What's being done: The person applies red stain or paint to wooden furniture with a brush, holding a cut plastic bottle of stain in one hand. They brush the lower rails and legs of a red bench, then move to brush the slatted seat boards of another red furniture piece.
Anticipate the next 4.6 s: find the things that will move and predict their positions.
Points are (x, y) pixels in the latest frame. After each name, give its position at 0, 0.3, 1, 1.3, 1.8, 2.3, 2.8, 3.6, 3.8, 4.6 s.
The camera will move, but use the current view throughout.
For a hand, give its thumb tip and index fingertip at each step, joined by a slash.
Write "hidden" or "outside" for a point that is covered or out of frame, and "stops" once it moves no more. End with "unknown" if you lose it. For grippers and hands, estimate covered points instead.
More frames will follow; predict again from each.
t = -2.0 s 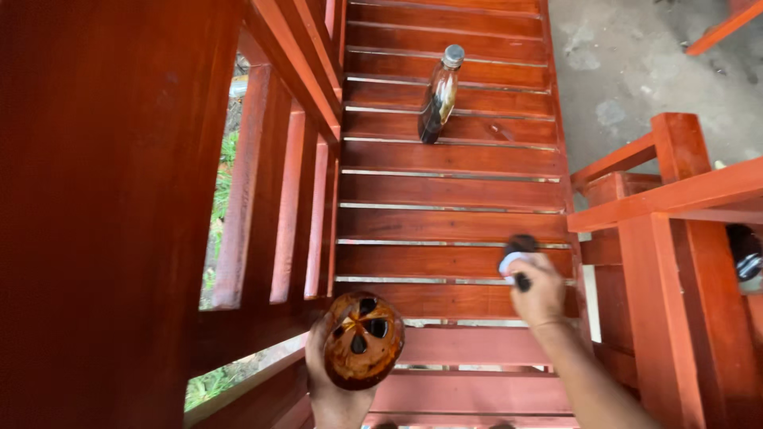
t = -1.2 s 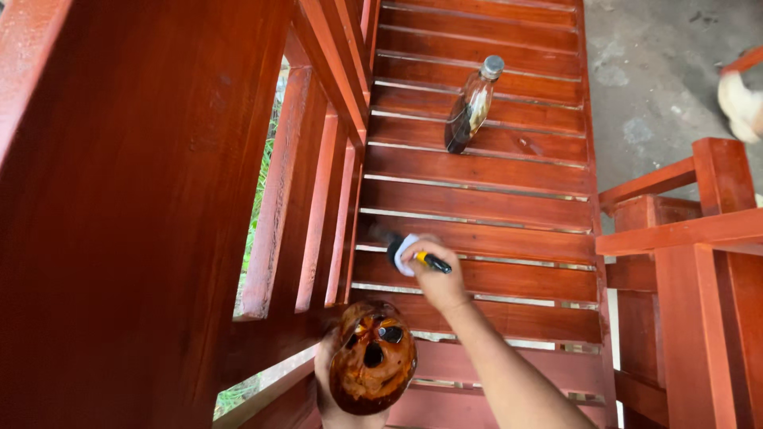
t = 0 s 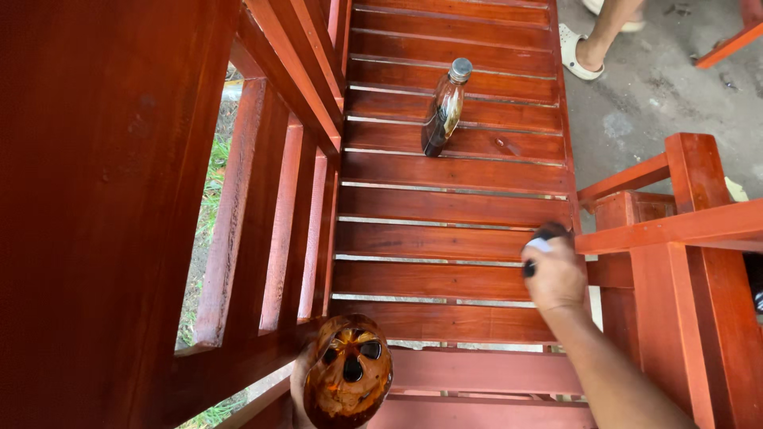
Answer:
cut plastic bottle of stain: (348, 371) (348, 370) (349, 403) outside (341, 427) (369, 400) (382, 394) (379, 391) (376, 388) (373, 373)
paintbrush with yellow-black handle and white wrap: (540, 245) (554, 241) (442, 298) (374, 349) (366, 356) (524, 365) (562, 358) (481, 361) (540, 355) (581, 301)
left hand: (302, 345)/(325, 328) (309, 351)/(332, 331) (332, 385)/(308, 350) (311, 400)/(303, 362) (324, 415)/(306, 370) outside/(332, 368) (400, 420)/(340, 358) (400, 424)/(338, 361) (399, 421)/(336, 359) (396, 398)/(338, 347)
right hand: (536, 267)/(530, 260) (548, 257)/(542, 253) (445, 306)/(446, 305) (374, 369)/(370, 363) (363, 382)/(365, 374) (531, 375)/(532, 370) (566, 359)/(565, 355) (484, 370)/(484, 369) (539, 361)/(545, 357) (581, 308)/(581, 305)

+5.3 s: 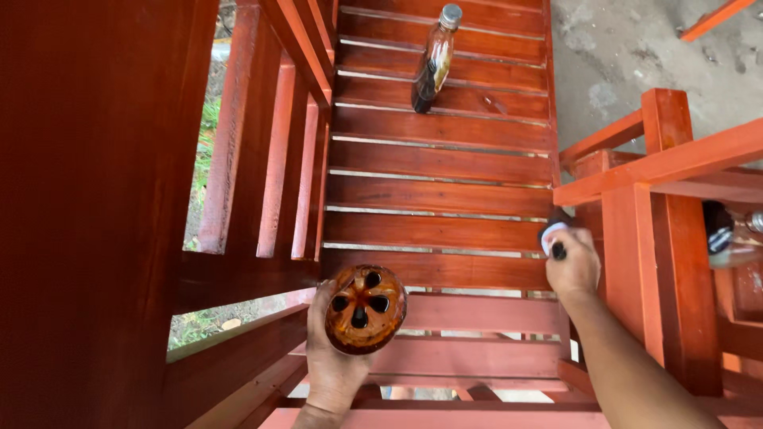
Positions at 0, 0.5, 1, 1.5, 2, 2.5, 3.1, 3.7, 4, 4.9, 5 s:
cut plastic bottle of stain: (364, 309) (366, 306) (363, 305) (359, 302) (363, 298) (381, 301) (374, 299) (351, 293) (348, 291) (339, 279) (338, 276)
paintbrush with yellow-black handle and white wrap: (553, 237) (545, 308) (509, 295) (499, 297) (534, 262) (470, 286) (385, 319) (507, 277) (402, 314) (421, 316) (382, 321)
left hand: (385, 330)/(331, 285) (387, 331)/(332, 282) (387, 329)/(328, 282) (386, 327)/(324, 281) (385, 321)/(326, 279) (391, 330)/(348, 275) (382, 334)/(347, 279) (369, 326)/(312, 276) (372, 325)/(305, 275) (371, 321)/(312, 261) (369, 318)/(306, 257)
right hand: (556, 251)/(549, 241) (545, 313)/(541, 307) (509, 297)/(512, 291) (495, 300)/(501, 294) (532, 264)/(532, 256) (469, 291)/(475, 279) (378, 325)/(381, 311) (521, 285)/(527, 271) (399, 313)/(404, 307) (420, 305)/(422, 298) (378, 313)/(381, 307)

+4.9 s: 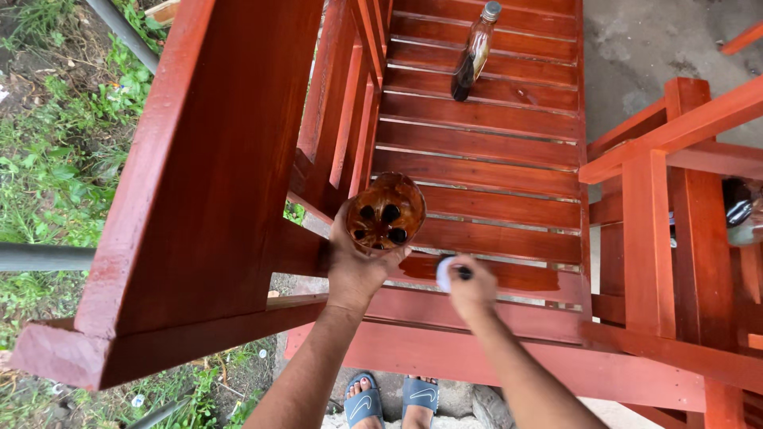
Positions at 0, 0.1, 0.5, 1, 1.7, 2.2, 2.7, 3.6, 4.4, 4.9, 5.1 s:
cut plastic bottle of stain: (385, 214) (385, 210) (382, 210) (386, 208) (390, 201) (383, 208) (385, 209) (413, 222) (409, 216) (408, 214) (396, 214)
paintbrush with yellow-black handle and white wrap: (449, 273) (415, 271) (394, 271) (398, 271) (539, 280) (397, 269) (395, 272) (545, 284) (561, 282) (431, 271) (389, 290)
left hand: (409, 250)/(364, 199) (408, 246)/(360, 194) (405, 247)/(358, 192) (410, 248)/(364, 192) (414, 238)/(367, 191) (407, 245)/(364, 194) (409, 247)/(366, 193) (435, 260)/(393, 208) (433, 253)/(393, 203) (433, 251)/(390, 200) (420, 253)/(378, 200)
right hand: (448, 263)/(450, 258) (412, 264)/(414, 259) (391, 252)/(391, 247) (391, 263)/(394, 259) (541, 284)/(541, 279) (378, 259)/(382, 250) (381, 260)/(385, 257) (539, 290)/(544, 281) (556, 286)/(563, 273) (421, 272)/(423, 264) (378, 285)/(380, 277)

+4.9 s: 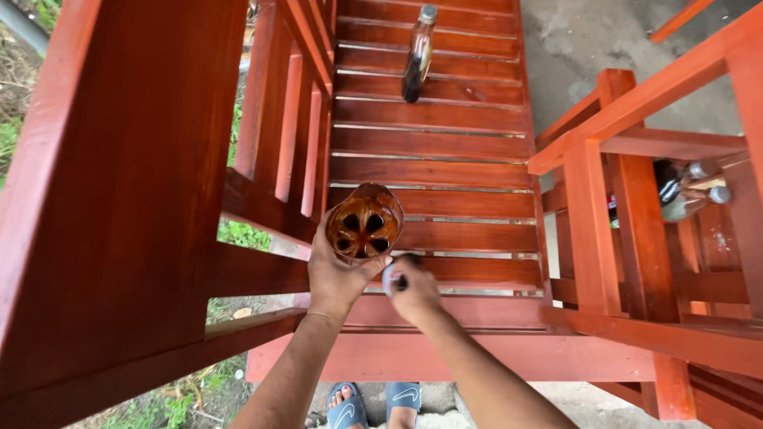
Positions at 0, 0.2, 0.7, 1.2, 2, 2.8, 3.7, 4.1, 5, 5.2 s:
cut plastic bottle of stain: (364, 223) (352, 224) (339, 225) (336, 226) (336, 225) (368, 232) (353, 228) (354, 220) (369, 225) (367, 226)
paintbrush with yellow-black handle and white wrap: (396, 275) (356, 300) (488, 282) (357, 288) (371, 292) (454, 288) (527, 276) (513, 279) (429, 276) (391, 283)
left hand: (392, 257)/(344, 210) (378, 261)/(332, 211) (365, 263)/(322, 212) (359, 266)/(322, 213) (361, 260)/(319, 212) (392, 269)/(350, 221) (377, 257)/(336, 213) (377, 252)/(336, 210) (395, 261)/(349, 212) (393, 261)/(348, 212)
right hand: (387, 278)/(388, 269) (344, 295)/(345, 287) (489, 282)/(489, 278) (344, 283)/(344, 279) (380, 296)/(370, 294) (457, 294)/(448, 294) (529, 272)/(520, 275) (520, 281)/(506, 280) (430, 269)/(430, 264) (390, 284)/(393, 278)

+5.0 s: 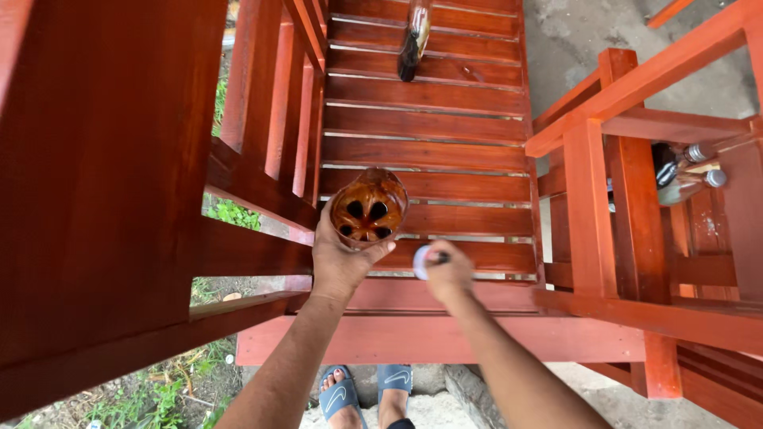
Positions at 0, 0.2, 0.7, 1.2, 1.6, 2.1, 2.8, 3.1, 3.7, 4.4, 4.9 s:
cut plastic bottle of stain: (368, 207) (367, 208) (349, 210) (353, 213) (351, 212) (355, 217) (354, 206) (351, 204) (342, 198) (330, 188) (344, 188)
paintbrush with yellow-black handle and white wrap: (427, 261) (389, 268) (509, 259) (447, 252) (426, 259) (523, 253) (404, 254) (394, 255) (521, 229) (356, 237) (524, 229)
left hand: (395, 244)/(348, 194) (394, 244)/(346, 194) (375, 246)/(330, 196) (378, 249)/(332, 201) (377, 248)/(334, 200) (380, 250)/(337, 204) (379, 242)/(332, 194) (375, 238)/(331, 192) (367, 227)/(325, 185) (359, 225)/(305, 179) (369, 225)/(318, 178)
right hand: (428, 253)/(429, 249) (388, 268)/(391, 263) (516, 260)/(513, 254) (450, 246)/(449, 240) (421, 255)/(426, 246) (523, 256)/(522, 254) (405, 255)/(405, 248) (394, 255)/(395, 244) (517, 231)/(518, 226) (335, 220)/(332, 212) (523, 234)/(522, 228)

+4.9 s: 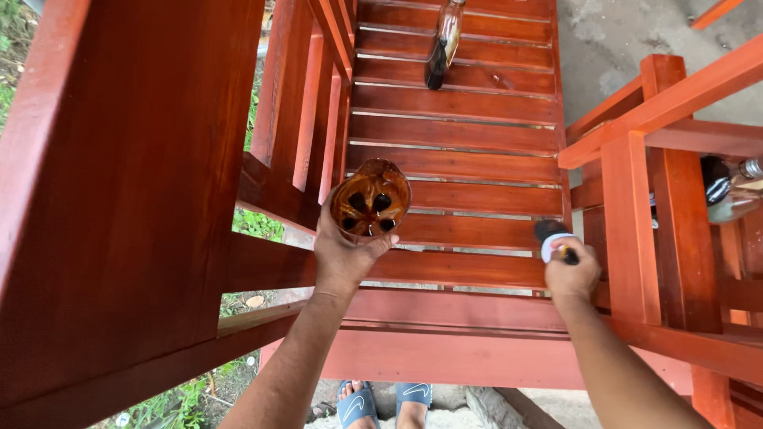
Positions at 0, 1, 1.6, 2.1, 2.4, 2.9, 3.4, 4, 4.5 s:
cut plastic bottle of stain: (371, 200) (386, 200) (385, 202) (367, 205) (371, 205) (371, 212) (372, 214) (377, 222) (384, 238)
paintbrush with yellow-black handle and white wrap: (557, 244) (575, 230) (515, 223) (389, 249) (470, 237) (489, 244) (408, 263) (534, 277) (511, 226)
left hand: (395, 238)/(346, 190) (412, 234)/(365, 187) (409, 238)/(361, 183) (390, 241)/(335, 187) (388, 228)/(338, 188) (397, 244)/(346, 194) (398, 252)/(342, 197) (400, 258)/(355, 207) (392, 271)/(353, 214)
right hand: (555, 249)/(555, 243) (583, 224)/(590, 228) (514, 218)/(523, 213) (363, 227)/(370, 218) (473, 233)/(475, 226) (493, 238)/(491, 235) (401, 257)/(402, 247) (537, 276)/(533, 271) (518, 235)/(529, 226)

